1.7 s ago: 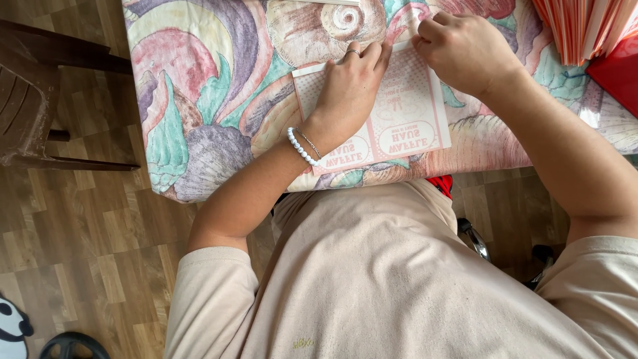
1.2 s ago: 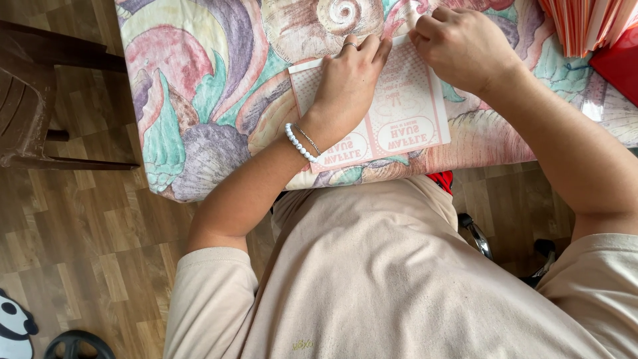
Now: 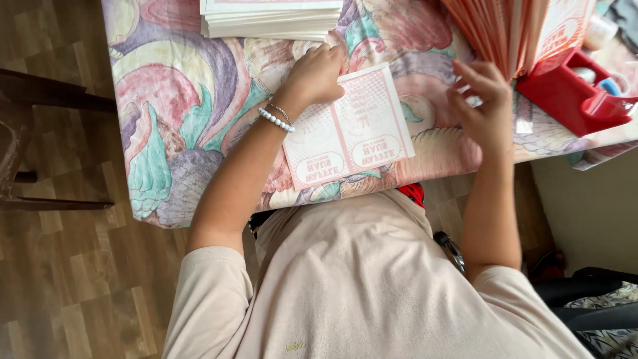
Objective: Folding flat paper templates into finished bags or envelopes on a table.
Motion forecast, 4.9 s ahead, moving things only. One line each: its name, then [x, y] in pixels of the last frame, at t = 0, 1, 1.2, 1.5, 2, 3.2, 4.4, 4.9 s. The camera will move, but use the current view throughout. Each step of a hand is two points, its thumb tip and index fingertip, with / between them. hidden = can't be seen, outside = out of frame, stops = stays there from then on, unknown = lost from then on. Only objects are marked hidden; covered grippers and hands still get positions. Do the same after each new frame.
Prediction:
orange and white printed paper bag template: [344, 128] [332, 89] [341, 90] [340, 87] [341, 94] [316, 124] [346, 118] [346, 119]
left hand: [328, 88]/[336, 73] [265, 123]/[278, 111] [269, 120]/[286, 113] [272, 117]/[283, 100] [277, 121]/[289, 98] [285, 129]/[296, 108] [288, 130]/[294, 149] [267, 107]/[276, 99]
right hand: [451, 89]/[451, 63] [348, 93]/[364, 73] [355, 94]/[377, 74] [354, 95]/[373, 79] [347, 99]/[366, 76] [253, 135]/[236, 91] [369, 107]/[380, 83] [366, 112]/[379, 108]

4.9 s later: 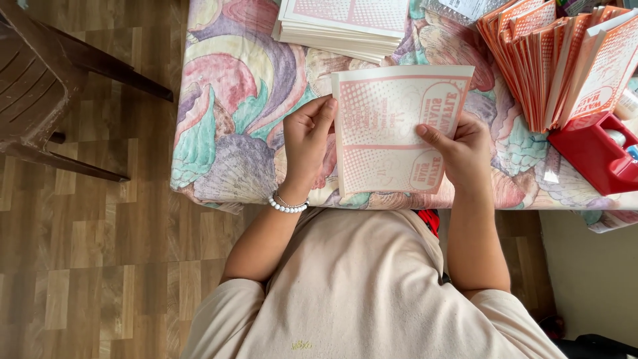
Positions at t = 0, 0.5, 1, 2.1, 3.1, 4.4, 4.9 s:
orange and white printed paper bag template: [397, 130] [405, 155] [408, 134] [377, 145] [363, 150] [379, 127] [377, 114]
left hand: [330, 103]/[338, 99] [334, 113]/[338, 117] [341, 104]/[346, 103] [328, 100]/[318, 125] [327, 97]/[325, 94] [313, 95]/[313, 80] [310, 89]/[313, 79]
right hand: [415, 127]/[427, 126] [418, 145]/[432, 142] [424, 136]/[435, 131] [380, 88]/[396, 45] [331, 99]/[331, 88] [448, 94]/[459, 65] [449, 94]/[462, 82]

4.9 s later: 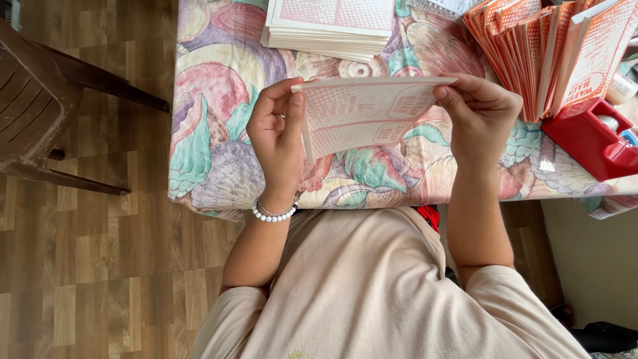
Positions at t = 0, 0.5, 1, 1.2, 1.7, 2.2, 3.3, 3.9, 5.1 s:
orange and white printed paper bag template: [367, 115] [366, 121] [368, 120] [368, 123] [366, 122] [370, 119] [373, 134] [372, 135] [380, 149]
left hand: [297, 94]/[300, 85] [299, 97]/[298, 81] [310, 104]/[299, 88] [301, 103]/[295, 84] [301, 104]/[296, 89] [295, 103]/[298, 90] [306, 98]/[306, 91] [306, 106]/[306, 94] [325, 121]/[333, 126]
right hand: [437, 91]/[450, 79] [437, 88]/[451, 79] [437, 90]/[449, 76] [437, 90]/[452, 69] [435, 90]/[451, 70] [438, 91]/[452, 81] [433, 98]/[449, 89] [434, 99]/[449, 92] [461, 111]/[459, 55]

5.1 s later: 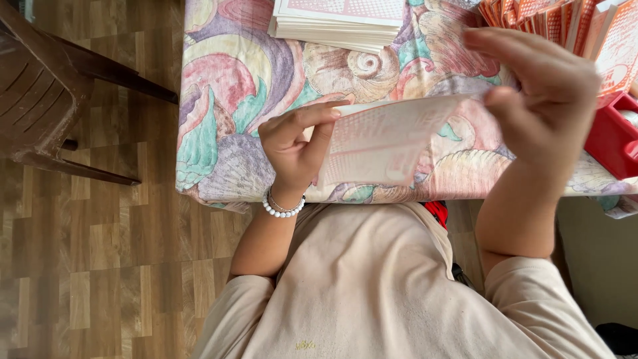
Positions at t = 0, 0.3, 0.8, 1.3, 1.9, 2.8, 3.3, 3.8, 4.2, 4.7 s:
orange and white printed paper bag template: [384, 142] [368, 146] [369, 146] [364, 144] [365, 148] [392, 162] [388, 152] [395, 157] [385, 141] [384, 128]
left hand: [329, 112]/[336, 117] [337, 116]/[345, 119] [351, 127]/[347, 112] [348, 128]/[348, 121] [366, 145]/[364, 128] [377, 164]/[374, 141] [370, 142]/[374, 133] [351, 122]/[354, 121] [341, 82]/[338, 63] [325, 99]/[351, 82]
right hand: [470, 102]/[468, 43] [364, 114]/[365, 100] [364, 117]/[369, 106] [367, 121]/[370, 118] [373, 131]/[368, 134] [412, 137]/[409, 143] [392, 125]/[398, 125] [455, 89]/[456, 100] [425, 71]/[422, 72] [410, 70]/[397, 62]

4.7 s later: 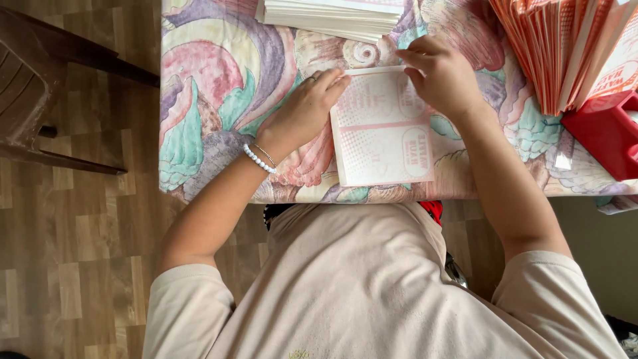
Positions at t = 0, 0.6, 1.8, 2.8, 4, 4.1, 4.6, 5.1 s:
orange and white printed paper bag template: [382, 126] [382, 126] [391, 128] [411, 115] [399, 160] [400, 161] [389, 179] [388, 173]
left hand: [318, 94]/[347, 76] [350, 88]/[362, 67] [361, 88]/[356, 69] [345, 122]/[343, 118] [363, 152]/[360, 97] [371, 166]/[367, 124] [367, 161]/[367, 148] [367, 157]/[368, 132]
right hand: [411, 63]/[397, 53] [403, 78]/[380, 66] [412, 111]/[415, 100] [440, 132]/[457, 109] [392, 144]/[413, 84] [402, 143]/[423, 88] [409, 146]/[426, 139] [403, 138]/[417, 127]

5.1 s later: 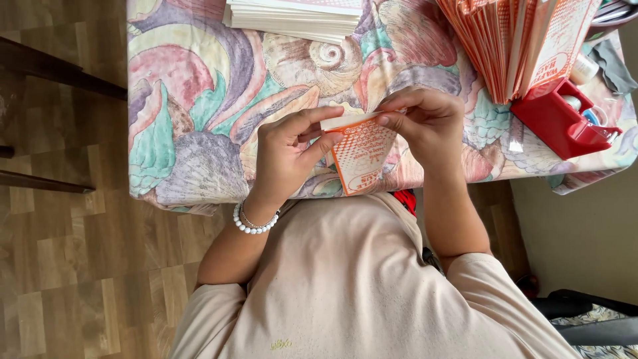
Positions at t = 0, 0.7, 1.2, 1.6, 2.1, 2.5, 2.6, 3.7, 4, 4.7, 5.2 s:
orange and white printed paper bag template: [361, 152] [367, 158] [358, 150] [361, 158] [369, 167] [372, 163] [375, 169] [344, 104] stops
left hand: [340, 135]/[339, 110] [347, 147]/[338, 118] [324, 128]/[326, 101] [328, 137]/[333, 119] [331, 141]/[338, 125] [336, 141]/[334, 130] [336, 141]/[333, 136] [315, 136]/[316, 109] [314, 140]/[313, 110] [313, 142]/[310, 104] [314, 139]/[309, 102]
right hand: [373, 118]/[385, 107] [382, 112]/[392, 101] [383, 118]/[394, 92] [391, 134]/[402, 102] [395, 131]/[407, 100] [399, 120]/[411, 110] [401, 122]/[413, 113] [333, 137]/[333, 139] [334, 135]/[332, 141] [323, 130]/[320, 115] [329, 127]/[317, 112]

